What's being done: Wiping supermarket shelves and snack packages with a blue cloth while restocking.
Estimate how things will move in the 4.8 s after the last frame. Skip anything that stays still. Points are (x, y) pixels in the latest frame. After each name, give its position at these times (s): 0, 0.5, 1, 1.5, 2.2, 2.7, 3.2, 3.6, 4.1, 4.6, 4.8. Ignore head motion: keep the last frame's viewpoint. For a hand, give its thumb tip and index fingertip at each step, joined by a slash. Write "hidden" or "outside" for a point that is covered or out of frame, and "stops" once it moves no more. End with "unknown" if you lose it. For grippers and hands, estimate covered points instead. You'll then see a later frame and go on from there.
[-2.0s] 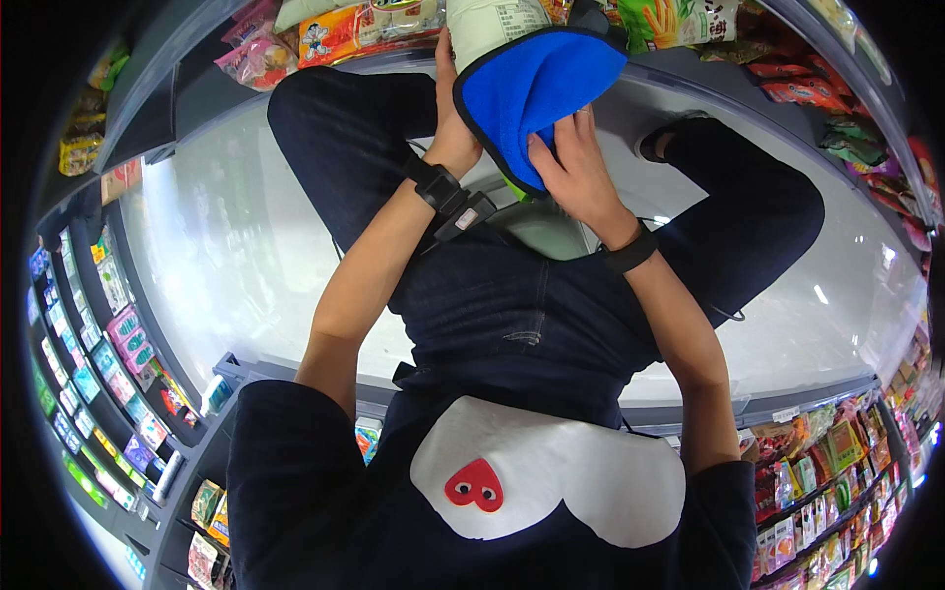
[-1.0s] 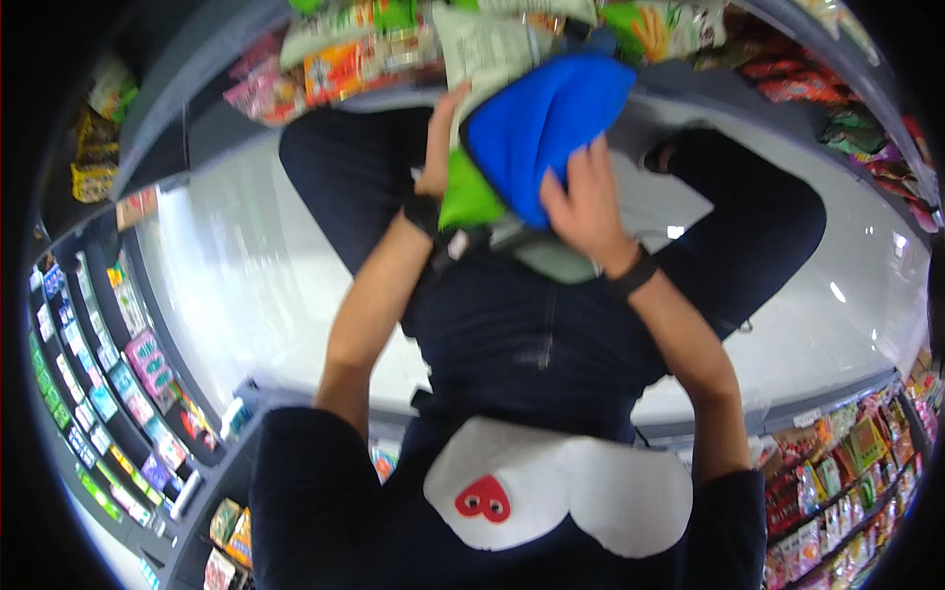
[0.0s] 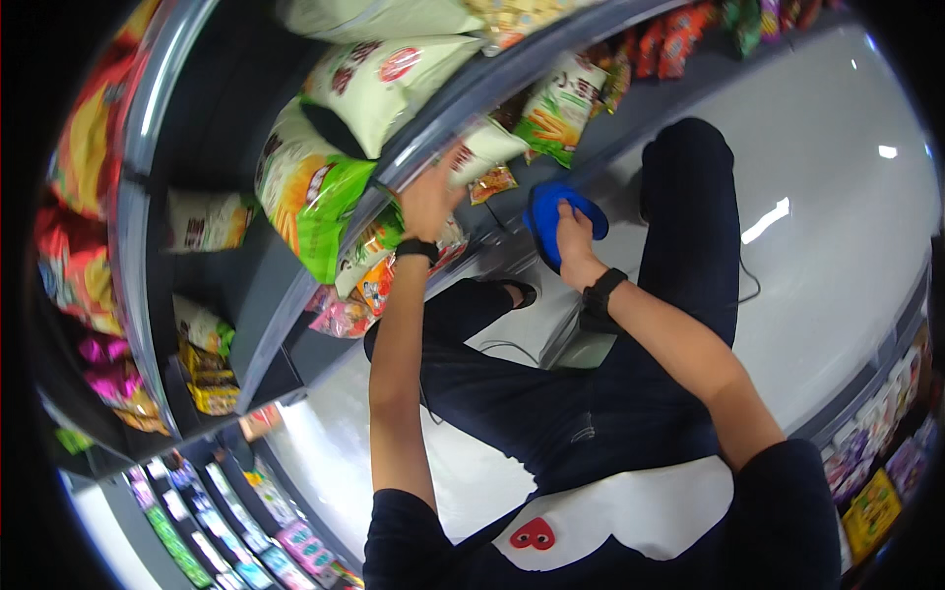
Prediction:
blue and grey cloth: (561, 218) (553, 220) (541, 225) (545, 221) (512, 234) (525, 241) (567, 233) (554, 241) (535, 247) (459, 277) (446, 303)
pale green snack bag: (480, 147) (473, 137) (514, 81) (497, 117) stops
pale green snack bag: (307, 189) (307, 189) (307, 189) (307, 189) (282, 194) (424, 293) (458, 251) (393, 226) (355, 270) stops
left hand: (460, 194)/(448, 148) (454, 177)/(450, 121) (506, 113)/(472, 91) (509, 207)/(507, 177) (313, 225)/(259, 199) (491, 366)/(454, 343) (476, 316)/(480, 261) (393, 232)/(380, 204) (417, 240)/(411, 226) (454, 305)/(443, 280) (428, 332)/(412, 316)
right hand: (563, 199)/(559, 205) (540, 209)/(537, 216) (527, 214)/(523, 224) (534, 214)/(534, 222) (504, 218)/(505, 225) (527, 230)/(521, 216) (559, 211)/(563, 206) (546, 224)/(550, 219) (527, 233)/(536, 226) (491, 329)/(457, 264) (470, 305)/(434, 270)

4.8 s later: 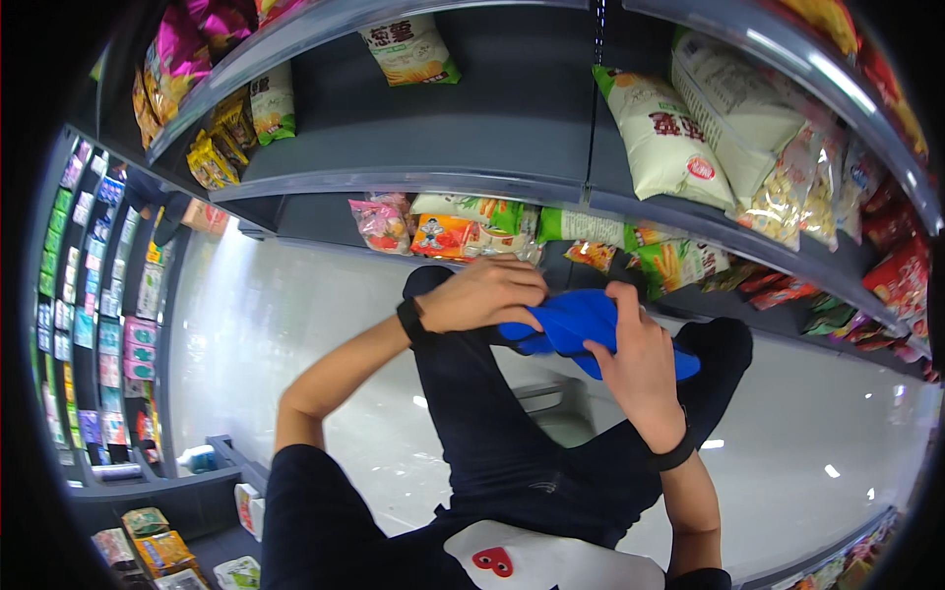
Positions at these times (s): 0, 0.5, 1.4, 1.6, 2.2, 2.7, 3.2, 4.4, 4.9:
blue and grey cloth: (579, 324) (486, 93) (531, 94) (512, 98) (481, 105) (374, 114) (470, 138) (501, 281) (522, 298)
pale green snack bag: (409, 50) (409, 50) (409, 50) (409, 50) (358, 81) (237, 162) (314, 208) (513, 378) (510, 359)
left hand: (536, 327)/(531, 302) (460, 111)/(456, 97) (533, 128)/(538, 94) (479, 95)/(453, 78) (378, 63)/(326, 55) (268, 152)/(214, 152) (364, 241)/(282, 196) (478, 326)/(494, 315) (477, 284)/(499, 277)
right hand: (593, 342)/(608, 301) (558, 98)/(537, 70) (515, 99)/(543, 93) (485, 113)/(525, 88) (461, 129)/(492, 91) (360, 143)/(382, 106) (482, 157)/(483, 137) (537, 297)/(543, 259) (546, 339)/(557, 292)

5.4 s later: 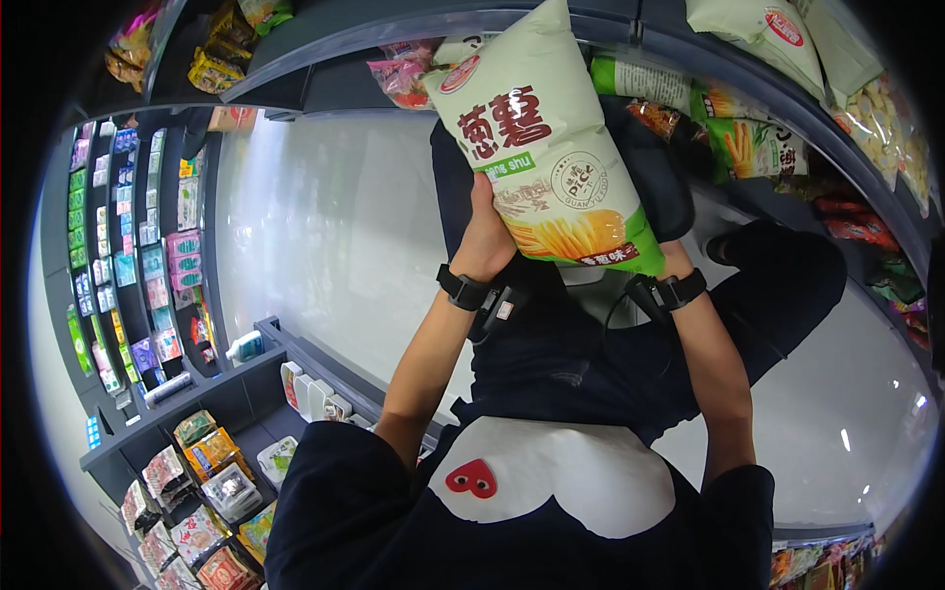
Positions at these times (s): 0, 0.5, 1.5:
blue and grey cloth: (654, 177) (626, 176) (605, 196)
left hand: (479, 167)/(525, 151) (572, 203)/(512, 137) (536, 177)/(504, 137)
right hand: (622, 173)/(624, 141) (579, 212)/(589, 167) (588, 203)/(592, 174)

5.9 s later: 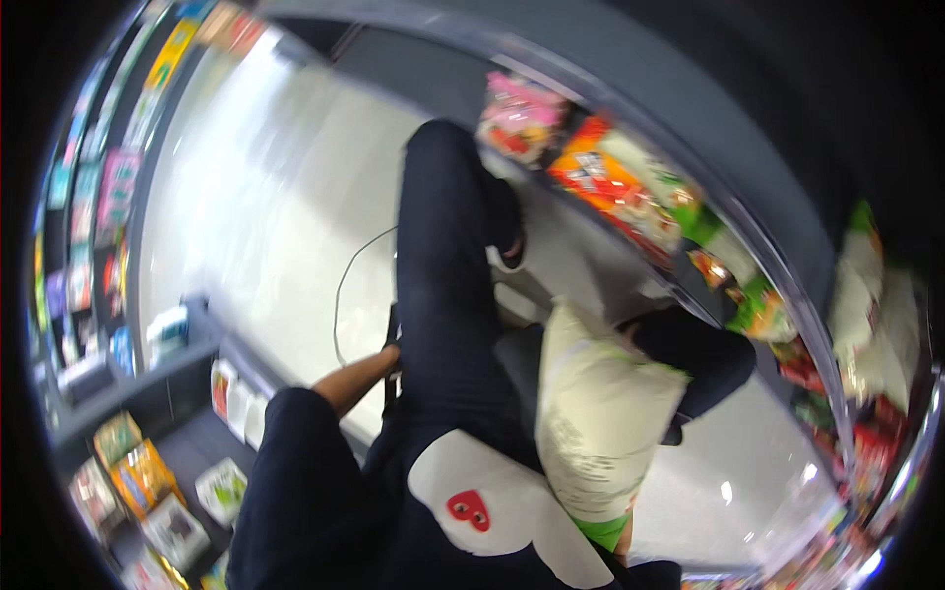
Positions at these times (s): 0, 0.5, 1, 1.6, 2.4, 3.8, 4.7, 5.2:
blue and grey cloth: hidden hidden hidden (698, 185) (706, 178) (728, 225) (652, 308) (647, 261)
pale green snack bag: hidden hidden hidden (549, 38) outside hidden outside outside
pale green snack bag: hidden outside outside outside outside (701, 88) (604, 177) (672, 206)
left hand: (449, 334)/(446, 340) (428, 324)/(427, 326) (498, 353)/(522, 215) (527, 75)/(494, 28) outside (654, 178)/(646, 29) (567, 226)/(562, 154) (593, 286)/(609, 224)

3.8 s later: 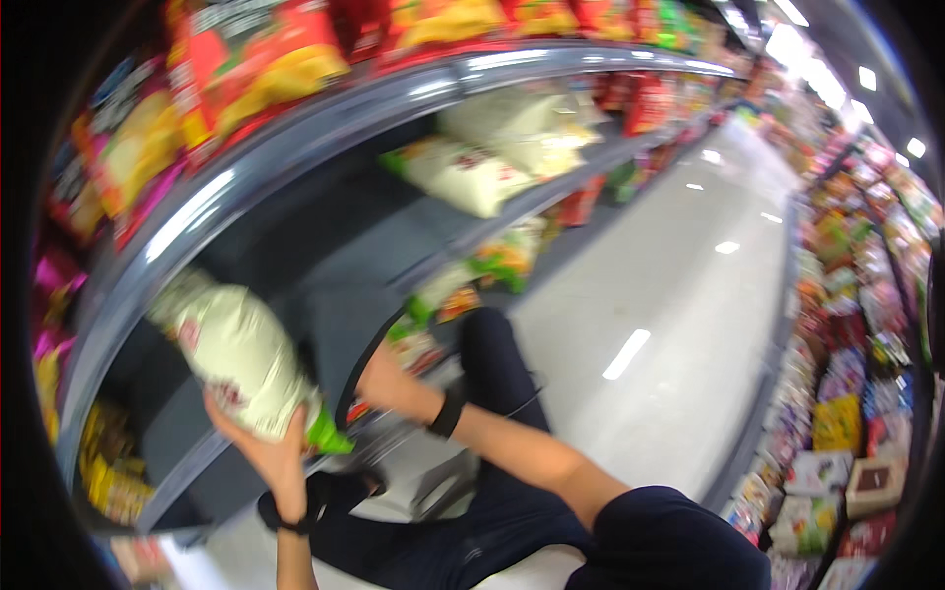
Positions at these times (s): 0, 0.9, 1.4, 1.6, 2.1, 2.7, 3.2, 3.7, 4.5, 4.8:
blue and grey cloth: (354, 342) (421, 408) (376, 409) (358, 398) (417, 399) (421, 425) (425, 396) (475, 422) (416, 487) (414, 477)
pale green snack bag: (248, 358) (340, 402) (366, 361) (347, 367) (358, 404) (361, 388) (380, 394) (418, 383) (277, 305) (252, 219)
left hand: (300, 404)/(213, 384) (364, 444)/(320, 423) (408, 443)/(367, 414) (407, 440)/(360, 416) (380, 447)/(330, 420) (326, 446)/(332, 410) (384, 447)/(340, 408) (365, 423)/(339, 399) (300, 326)/(236, 302) (261, 222)/(200, 213)
right hand: (339, 368)/(333, 334) (410, 461)/(413, 409) (367, 459)/(359, 419) (351, 433)/(349, 389) (404, 421)/(403, 395) (400, 462)/(386, 434) (411, 412)/(406, 382) (458, 368)/(434, 377) (424, 476)/(406, 474) (418, 470)/(406, 480)

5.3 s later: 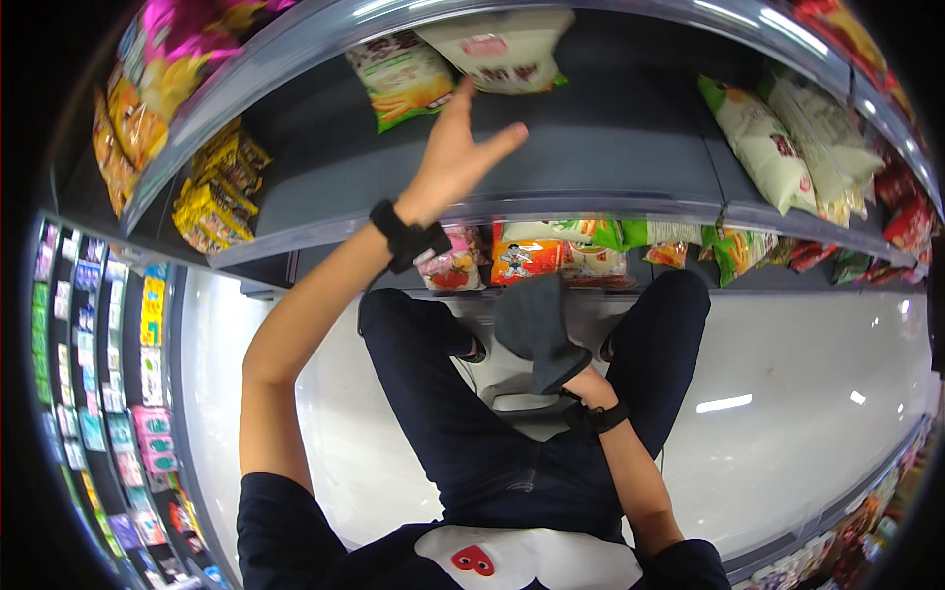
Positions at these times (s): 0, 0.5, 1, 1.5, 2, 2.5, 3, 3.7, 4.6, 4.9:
blue and grey cloth: (537, 327) (404, 302) (320, 183) (350, 192) (342, 180) (312, 195) (309, 198) (317, 201) stops
left hand: (522, 129)/(485, 80) (417, 331)/(394, 294) (292, 196)/(261, 175) (365, 178)/(360, 154) (349, 148)/(336, 132) (339, 299)/(337, 294) (442, 527)/(442, 513) (439, 526)/(440, 504) (432, 538)/(447, 507) (453, 537)/(454, 508)
right hand: (534, 371)/(530, 339) (379, 340)/(359, 261) (316, 218)/(299, 177) (345, 190)/(361, 147) (336, 159)/(357, 133) (339, 213)/(344, 180) (336, 216)/(342, 188) (342, 217)/(346, 190) stops

